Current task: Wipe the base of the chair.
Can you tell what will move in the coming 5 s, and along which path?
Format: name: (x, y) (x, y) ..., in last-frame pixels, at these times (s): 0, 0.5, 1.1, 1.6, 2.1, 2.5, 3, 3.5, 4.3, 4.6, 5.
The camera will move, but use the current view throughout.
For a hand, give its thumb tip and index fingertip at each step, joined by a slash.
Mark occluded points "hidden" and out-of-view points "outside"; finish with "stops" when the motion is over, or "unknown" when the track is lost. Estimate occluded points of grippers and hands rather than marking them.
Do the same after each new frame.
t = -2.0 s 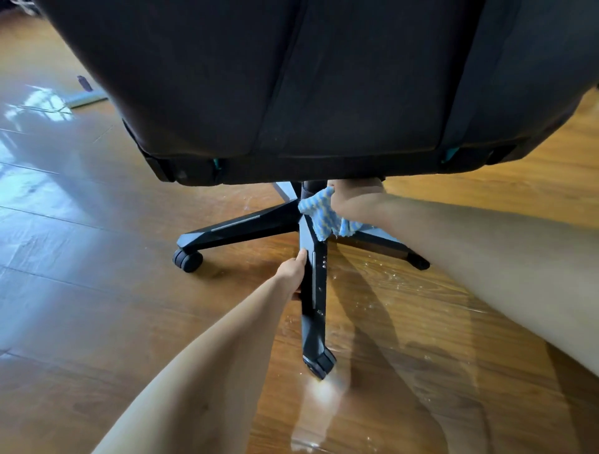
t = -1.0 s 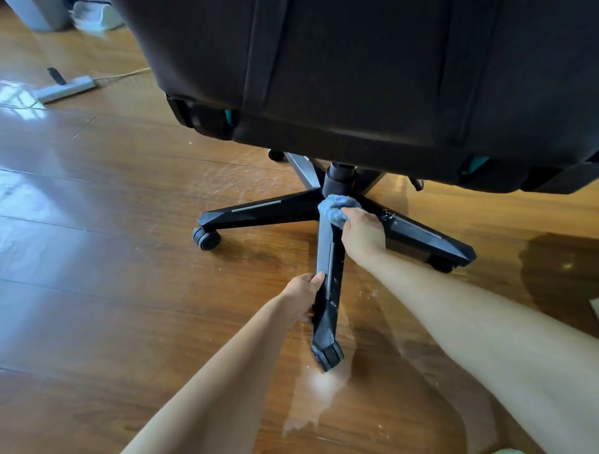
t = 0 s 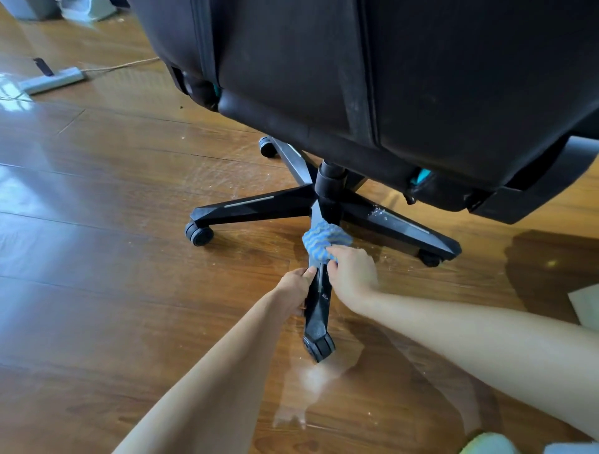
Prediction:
blue and white striped rag: (324, 242) (322, 261) (320, 281) (320, 285) (323, 268) (314, 280) (312, 305) (308, 307) (305, 254) (310, 233) (308, 213)
black swivel gaming chair: (351, 108) (355, 107) (354, 110) (361, 111) (364, 113) (365, 113) (361, 108) stops
left hand: (314, 266)/(308, 271) (310, 277)/(312, 277) (306, 306)/(309, 300) (306, 308)/(311, 303) (307, 302)/(304, 300) (306, 306)/(307, 305) (278, 310)/(284, 305) (287, 292)/(287, 290) (281, 273)/(288, 271) (276, 273)/(286, 270) (281, 262)/(292, 262)
right hand: (338, 260)/(327, 249) (337, 288)/(326, 266) (336, 316)/(325, 290) (336, 320)/(326, 291) (340, 300)/(330, 270) (335, 305)/(322, 277) (338, 329)/(316, 311) (329, 327)/(302, 321) (310, 274)/(304, 276) (308, 255)/(302, 252) (305, 232)/(303, 222)

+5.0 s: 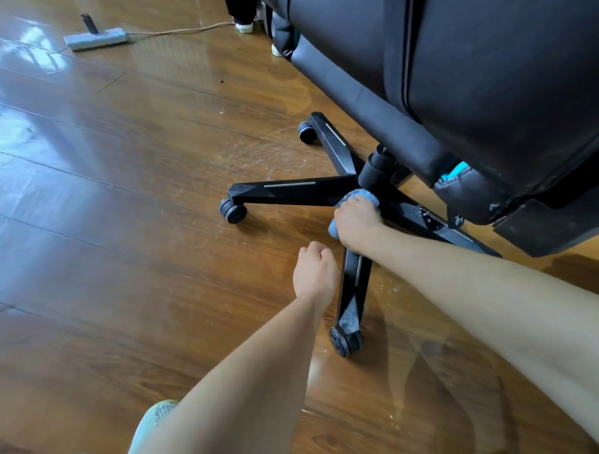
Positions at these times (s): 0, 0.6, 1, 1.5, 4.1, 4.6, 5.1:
blue and white striped rag: (352, 204) (349, 208) (351, 222) (345, 244) hidden (370, 209) (360, 206)
black swivel gaming chair: (421, 98) (421, 98) (421, 98) (421, 98) hidden (394, 93) (382, 104)
left hand: (321, 251)/(330, 252) (314, 254)/(324, 260) (313, 256)/(323, 262) (304, 272)/(313, 270) unknown
right hand: (347, 223)/(344, 213) (348, 224)/(349, 213) (363, 246)/(356, 228) (353, 270)/(345, 252) unknown

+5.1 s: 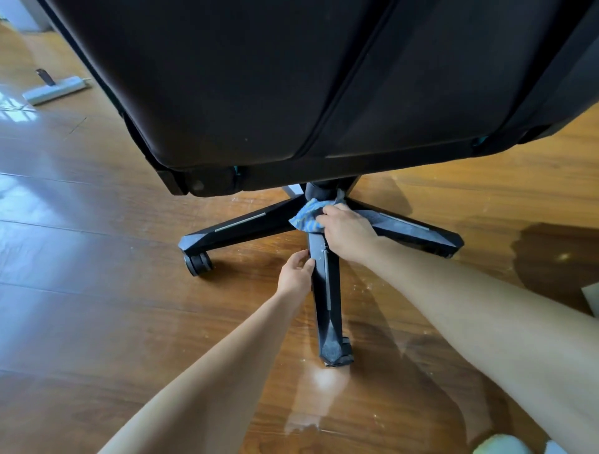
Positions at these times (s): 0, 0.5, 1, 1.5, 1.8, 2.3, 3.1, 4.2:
blue and white striped rag: (314, 214) (317, 219) (323, 244) (326, 260) (321, 224) (324, 219) (332, 219) (347, 260)
black swivel gaming chair: (323, 112) (316, 114) (307, 118) (308, 121) (309, 123) (308, 116) (312, 122) (321, 118)
left hand: (311, 260)/(308, 253) (315, 265)/(309, 256) (314, 271)/(305, 258) (313, 272)/(304, 258) (313, 271)/(308, 265) stops
right hand: (330, 225)/(320, 219) (333, 234)/(320, 216) (343, 265)/(331, 246) (343, 289)/(334, 273) (338, 247)/(333, 234) (335, 238)/(328, 218) (343, 239)/(342, 223) (348, 283)/(338, 269)

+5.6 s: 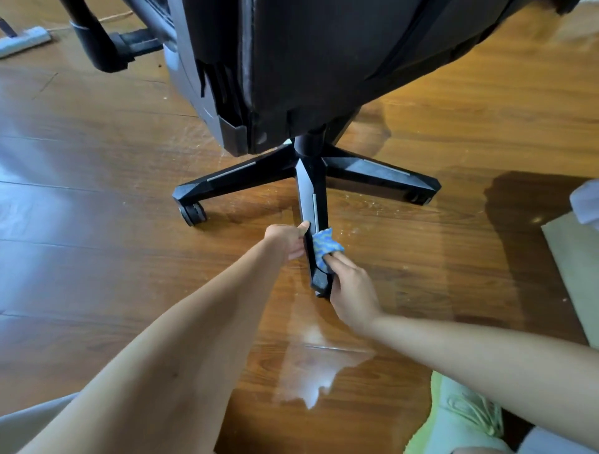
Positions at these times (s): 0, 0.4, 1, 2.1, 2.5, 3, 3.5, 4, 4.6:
blue and white striped rag: (326, 246) (330, 235) (331, 268) (301, 249) (304, 257) (305, 278) (302, 254) (292, 187) (290, 181)
right hand: (341, 282)/(320, 262) (344, 266)/(329, 240) (346, 306)/(326, 280) (325, 262)/(313, 260) (319, 267)/(315, 269) (318, 293)/(309, 298) (312, 270)/(310, 274) (297, 199)/(296, 199) (291, 198)/(293, 198)

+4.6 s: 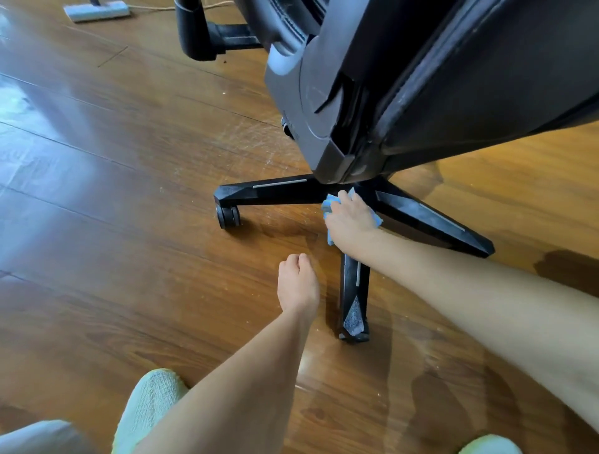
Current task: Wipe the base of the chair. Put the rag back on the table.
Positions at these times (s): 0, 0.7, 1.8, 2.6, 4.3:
blue and white striped rag: (341, 208) (329, 237) (334, 300) (469, 267) hidden
left hand: (297, 258)/(309, 260) (320, 260)/(330, 266) (311, 267)/(313, 260) (476, 229)/(464, 242) unknown
right hand: (337, 227)/(338, 226) (334, 255)/(340, 253) (370, 320)/(339, 311) (478, 253)/(482, 240) unknown

